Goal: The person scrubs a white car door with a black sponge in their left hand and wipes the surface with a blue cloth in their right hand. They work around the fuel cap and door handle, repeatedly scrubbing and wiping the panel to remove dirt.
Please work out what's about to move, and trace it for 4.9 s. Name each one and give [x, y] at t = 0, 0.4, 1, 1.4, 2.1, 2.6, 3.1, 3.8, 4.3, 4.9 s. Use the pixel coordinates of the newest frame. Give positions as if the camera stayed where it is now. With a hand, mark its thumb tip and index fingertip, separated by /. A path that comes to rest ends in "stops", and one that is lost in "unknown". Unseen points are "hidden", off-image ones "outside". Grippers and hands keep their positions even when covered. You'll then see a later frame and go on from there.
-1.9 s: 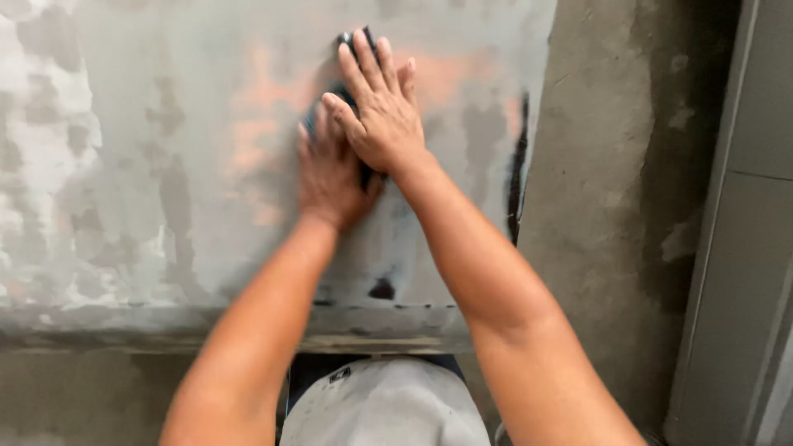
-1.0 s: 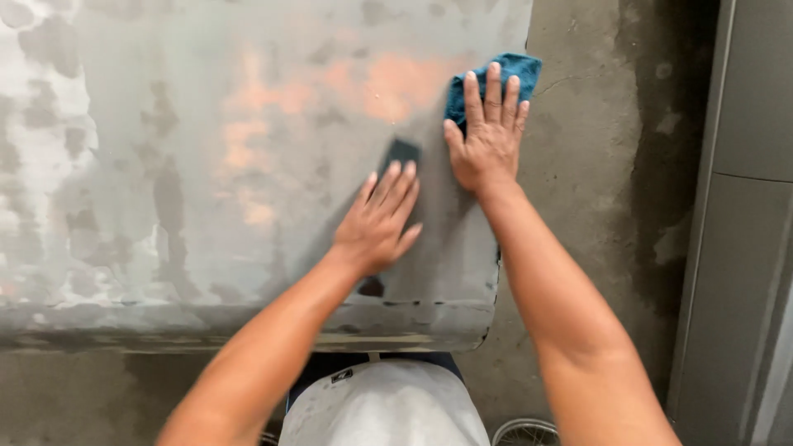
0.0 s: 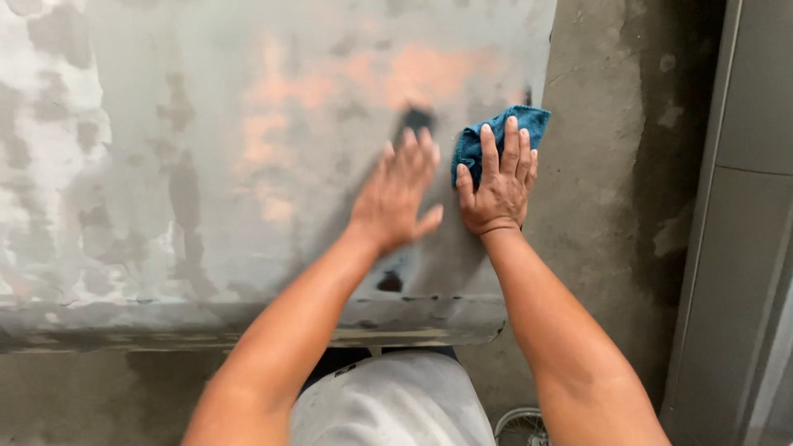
black sanding sponge: [415, 126] [361, 79] [368, 71] [309, 70] [378, 26] [313, 57] [326, 87] [338, 74] [312, 92] [307, 155]
blue cloth: [498, 141] [498, 137] [498, 138] [499, 139] [501, 138] [500, 142] [500, 140] [497, 137] [499, 138] [442, 67]
left hand: [440, 213]/[432, 145] [405, 158]/[376, 95] [414, 167]/[390, 96] [366, 146]/[331, 84] [430, 113]/[399, 43] [375, 139]/[336, 71] [367, 169]/[340, 101] [396, 165]/[362, 93] [370, 173]/[334, 105] [363, 233]/[326, 169]
right hand: [462, 166]/[487, 126] [460, 164]/[485, 124] [459, 165]/[484, 125] [463, 168]/[485, 126] [461, 169]/[485, 127] [466, 172]/[486, 128] [466, 169]/[484, 126] [466, 169]/[485, 125] [468, 169]/[487, 126] [399, 105]/[414, 53]

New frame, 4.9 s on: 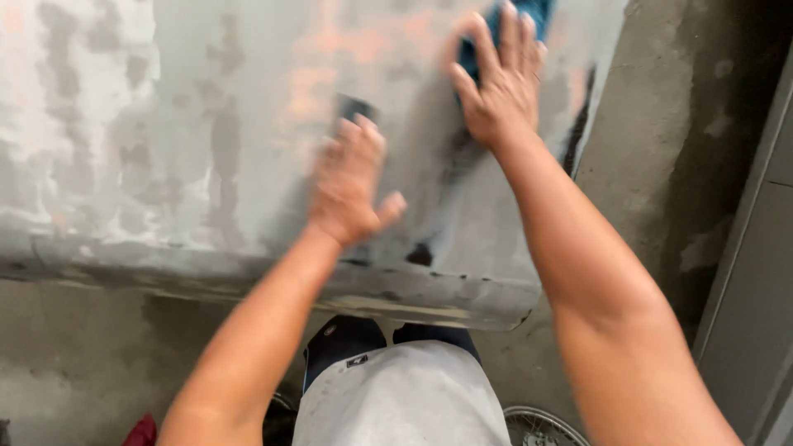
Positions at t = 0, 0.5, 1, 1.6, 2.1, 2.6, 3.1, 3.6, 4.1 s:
black sanding sponge: [356, 114] [320, 141] [310, 195] [330, 202] [328, 207] [297, 222] [291, 230] [353, 263] [398, 287]
blue cloth: [506, 35] [519, 214] [540, 219] stops
left hand: [402, 201]/[372, 131] [370, 217]/[340, 155] [363, 252]/[330, 201] [382, 251]/[347, 205] [379, 258]/[345, 211] [347, 262]/[312, 221] [340, 274]/[311, 232] [373, 317]/[364, 276] [404, 334]/[407, 300]
right hand: [454, 73]/[478, 17] [484, 250]/[495, 213] [502, 233]/[527, 201] stops

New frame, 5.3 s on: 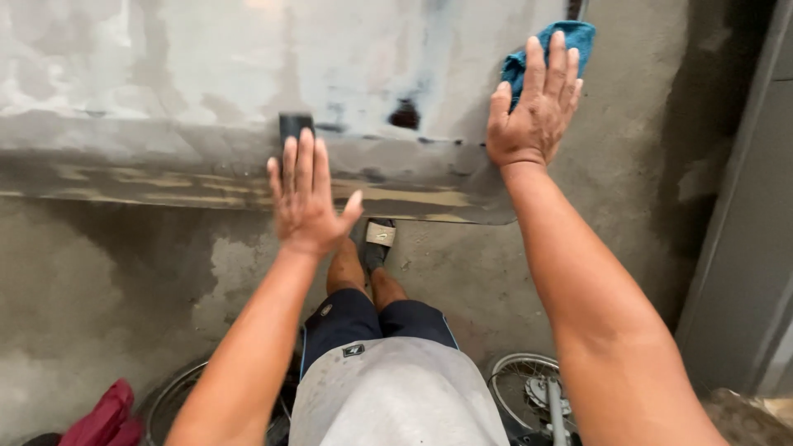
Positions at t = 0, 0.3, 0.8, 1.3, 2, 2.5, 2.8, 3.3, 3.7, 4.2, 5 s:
black sanding sponge: [296, 129] [448, 160] [455, 154] [414, 116] [414, 166] [430, 164] [289, 114] [227, 106] [297, 144] [171, 129] [419, 131]
blue cloth: [548, 57] [550, 60] [548, 63] [548, 63] [533, 64] [533, 66] [534, 64] [537, 59] [532, 63] [333, 140] [528, 87]
left hand: [359, 200]/[328, 145] [458, 239]/[460, 176] [459, 231]/[454, 166] [457, 207]/[433, 133] [430, 239]/[425, 180] [446, 244]/[442, 181] [369, 187]/[325, 131] [321, 174]/[265, 121] [349, 217]/[318, 157] [271, 172]/[203, 130] [439, 220]/[426, 152]
right hand: [504, 89]/[534, 42] [506, 88]/[534, 44] [511, 88]/[535, 46] [506, 91]/[531, 47] [497, 99]/[512, 54] [499, 97]/[514, 53] [498, 96]/[515, 52] [497, 96]/[521, 45] [495, 100]/[521, 48] [339, 186]/[309, 147] [491, 117]/[515, 72]

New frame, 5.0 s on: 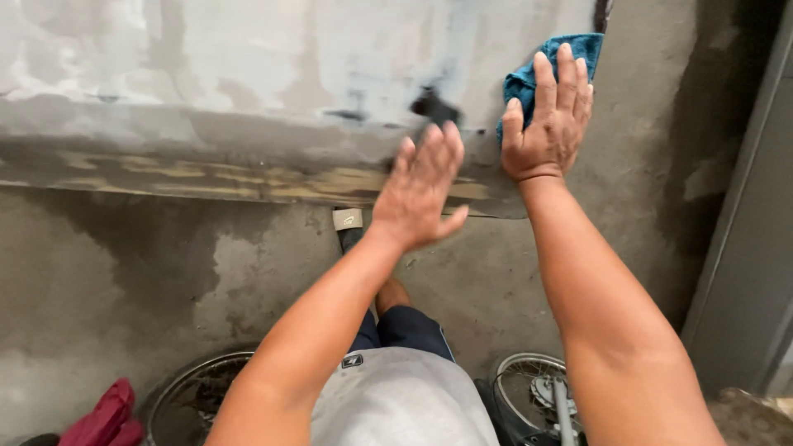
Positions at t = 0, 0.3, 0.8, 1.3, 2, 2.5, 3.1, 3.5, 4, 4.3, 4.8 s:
black sanding sponge: [439, 118] [300, 91] [311, 97] [320, 99] [384, 50] [267, 9] outside outside [449, 67] [571, 30] outside
blue cloth: [551, 73] [548, 73] [549, 76] [551, 76] [550, 76] [550, 75] [554, 72] [554, 72] [558, 70] outside outside
left hand: [457, 210]/[446, 140] [381, 165]/[330, 105] [388, 172]/[346, 109] [388, 179]/[357, 111] [451, 141]/[409, 67] [361, 86]/[302, 18] [424, 68]/outside [392, 115]/[385, 22] [497, 150]/[464, 79] [621, 101]/[574, 40] [616, 23]/outside
right hand: [512, 104]/[539, 57] [512, 105]/[536, 58] [513, 105]/[537, 60] [513, 107]/[537, 62] [511, 108]/[536, 62] [513, 108]/[538, 61] [514, 109]/[540, 60] [511, 112]/[539, 60] [566, 123]/[543, 88] [600, 16]/outside outside

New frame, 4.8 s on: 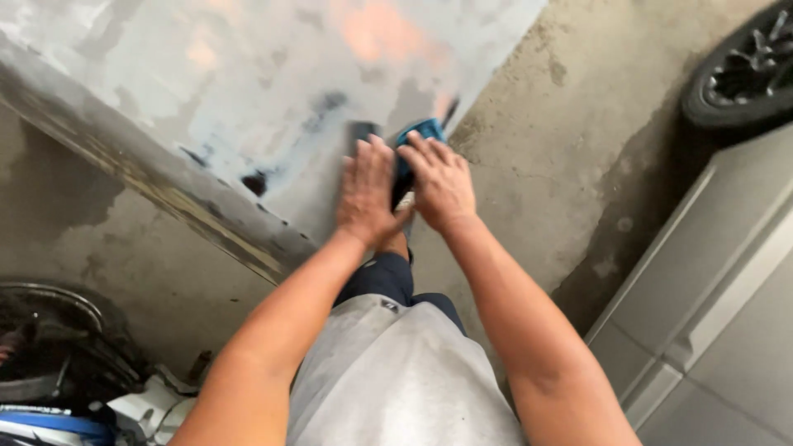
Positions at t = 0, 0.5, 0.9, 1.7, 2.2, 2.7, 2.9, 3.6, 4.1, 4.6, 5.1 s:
black sanding sponge: [364, 136] [322, 116] [279, 205] [385, 111] [316, 185] [267, 246] [300, 223] [296, 275] [295, 279] [306, 266] [307, 229]
blue cloth: [420, 142] [455, 66] [463, 27] [472, 11] [465, 14] [441, 12] [434, 13] [436, 10] [432, 14] stops
left hand: [410, 207]/[384, 148] [389, 171]/[350, 121] [350, 226]/[300, 200] [475, 99]/[409, 88] [401, 163]/[333, 166] [334, 220]/[279, 229] [377, 224]/[319, 223] [362, 255]/[309, 258] [363, 263]/[309, 266] [372, 253]/[319, 255] [383, 222]/[324, 222]
right hand: [417, 178]/[404, 148] [455, 102]/[440, 69] [472, 64]/[449, 36] [481, 49]/[453, 14] [472, 53]/[448, 14] [435, 54]/[426, 2] [426, 53]/[420, 1] [426, 51]/outside [424, 53]/[419, 2] stops

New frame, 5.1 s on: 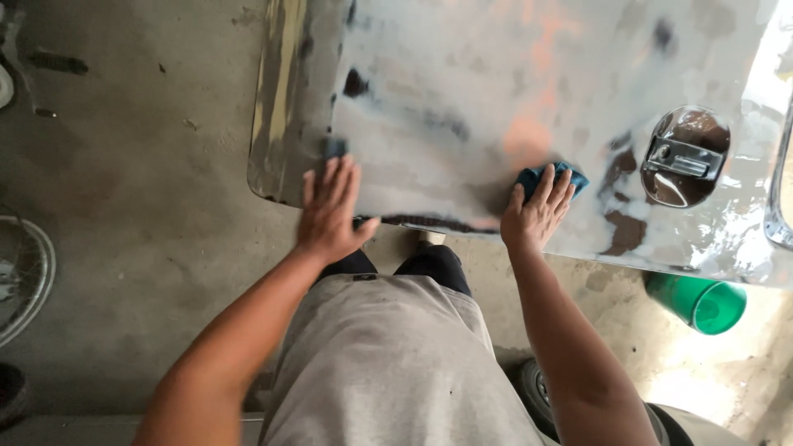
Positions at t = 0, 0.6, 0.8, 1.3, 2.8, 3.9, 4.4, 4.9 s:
black sanding sponge: [335, 151] [456, 197] [416, 167] [456, 187] [561, 215] [474, 118] [472, 184] [484, 187]
blue cloth: [550, 181] [544, 178] [579, 194] [631, 203] [633, 203] [584, 189] [470, 144] [366, 175]
left hand: [376, 219]/[349, 165] [472, 264]/[462, 211] [469, 211]/[429, 169] [493, 243]/[477, 195] [561, 284]/[564, 228] [498, 200]/[490, 135] [419, 165]/[420, 142] [362, 210]/[369, 161]
right hand: [519, 187]/[552, 167] [523, 209]/[533, 173] [558, 219]/[569, 184] [602, 222]/[622, 194] [606, 224]/[625, 195] [575, 199]/[583, 177] [459, 177]/[468, 143] [458, 233]/[466, 203]

